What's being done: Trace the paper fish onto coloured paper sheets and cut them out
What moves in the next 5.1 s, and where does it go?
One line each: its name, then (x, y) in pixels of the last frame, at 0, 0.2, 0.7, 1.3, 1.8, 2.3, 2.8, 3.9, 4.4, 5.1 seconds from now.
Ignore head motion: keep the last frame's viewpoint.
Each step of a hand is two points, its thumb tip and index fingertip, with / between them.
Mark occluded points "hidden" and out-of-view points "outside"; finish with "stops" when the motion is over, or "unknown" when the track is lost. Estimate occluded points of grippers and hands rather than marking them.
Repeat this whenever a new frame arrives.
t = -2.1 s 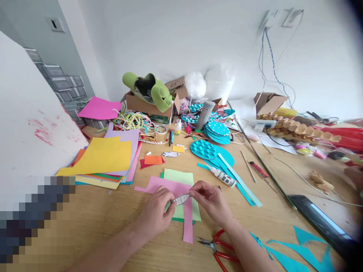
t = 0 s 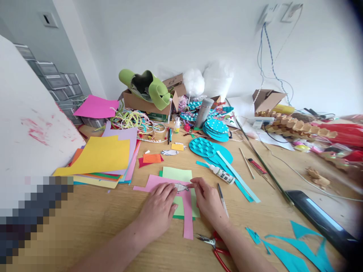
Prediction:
right hand: (196, 184)/(191, 183) (196, 183)/(191, 183) (197, 184)/(192, 184) (196, 184)/(192, 185) (196, 184)/(192, 184) (196, 184)/(191, 184) (194, 184)/(190, 184) (194, 185)/(190, 184) (205, 180)/(200, 179) (196, 185)/(190, 183)

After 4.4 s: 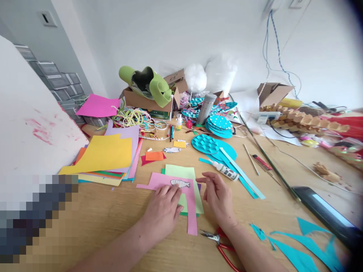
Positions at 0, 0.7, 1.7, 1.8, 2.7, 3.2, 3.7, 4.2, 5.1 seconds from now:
left hand: (181, 206)/(184, 191) (182, 206)/(185, 191) (182, 206)/(185, 190) (182, 206)/(185, 190) (185, 207)/(188, 189) (185, 207)/(188, 189) (186, 209)/(189, 192) (187, 209)/(191, 192) (192, 206)/(188, 188)
right hand: (208, 177)/(203, 176) (199, 182)/(193, 180) (204, 179)/(198, 178) (204, 178)/(199, 177) (199, 180)/(194, 179) (199, 180)/(193, 179) (199, 180)/(194, 179) (199, 180)/(193, 179) (230, 180)/(222, 172)

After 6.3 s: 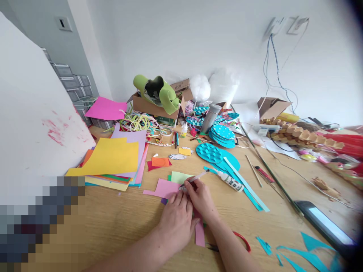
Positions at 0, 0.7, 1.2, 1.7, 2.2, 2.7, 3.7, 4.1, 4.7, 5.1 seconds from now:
white pen with black tip: (195, 179) (194, 179) (200, 178) (201, 177) (202, 178) (204, 177) (204, 178) (204, 178) (205, 179) (208, 180)
left hand: (198, 216)/(191, 197) (198, 217)/(191, 196) (198, 213)/(192, 201) (196, 210)/(193, 201) (196, 210)/(194, 197) (196, 210)/(194, 197) (196, 210)/(194, 198) (197, 209)/(194, 196) (198, 211)/(194, 196) (201, 208)/(198, 201)
right hand: (186, 181)/(185, 184) (187, 181)/(185, 184) (192, 181)/(191, 185) (193, 181)/(191, 185) (195, 181)/(193, 184) (197, 181)/(194, 184) (197, 182)/(195, 185) (197, 182)/(195, 186) (200, 183)/(197, 186) (201, 183)/(198, 187)

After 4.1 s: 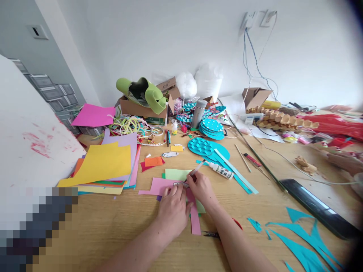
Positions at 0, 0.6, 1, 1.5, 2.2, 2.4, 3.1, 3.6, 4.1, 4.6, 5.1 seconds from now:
white pen with black tip: (195, 171) (196, 172) (198, 172) (200, 172) (202, 172) stops
right hand: (189, 176)/(188, 180) (192, 176)/(190, 180) (193, 177)/(191, 180) (195, 177)/(192, 180) (198, 177)/(195, 180) (198, 177)/(195, 180) stops

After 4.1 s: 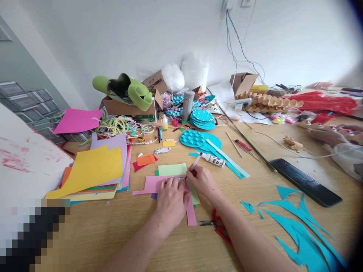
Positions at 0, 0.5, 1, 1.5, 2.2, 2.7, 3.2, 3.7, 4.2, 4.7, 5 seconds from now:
white pen with black tip: (194, 165) (194, 166) (195, 164) (190, 170) (183, 180) (183, 180) (184, 179) (185, 179) (187, 177) stops
left hand: (188, 191)/(185, 185) (188, 191)/(185, 184) (187, 190)/(185, 181) (166, 187)/(173, 164) (164, 185)/(171, 165) (164, 185)/(172, 169) (167, 185)/(173, 170) stops
right hand: (189, 172)/(188, 176) (190, 173)/(189, 176) (191, 172)/(190, 175) (183, 176)/(182, 179) (177, 183)/(171, 182) (177, 184)/(171, 183) (181, 183)/(176, 185) (181, 183)/(177, 187) stops

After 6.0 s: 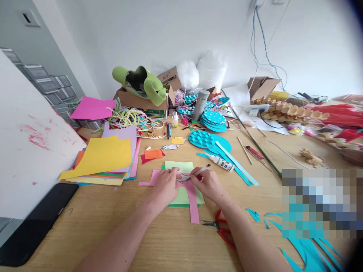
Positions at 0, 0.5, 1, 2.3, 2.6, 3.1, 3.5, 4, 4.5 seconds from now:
white pen with black tip: (198, 172) (198, 173) (201, 170) (204, 169) (204, 167) (195, 162) (182, 162) (181, 163) (181, 164)
left hand: (172, 182)/(181, 171) (173, 182)/(183, 175) (181, 185)/(189, 181) (182, 185)/(191, 179) (186, 188)/(189, 177) (186, 192)/(184, 178) (189, 194)/(185, 190) (190, 195)/(183, 200) (190, 197)/(183, 200)
right hand: (193, 177)/(190, 180) (194, 175)/(193, 179) (196, 175)/(195, 178) (199, 173)/(198, 177) (199, 169)/(198, 169) (188, 163)/(189, 167) (179, 163)/(179, 167) (179, 167)/(178, 169) (177, 168)/(177, 171)

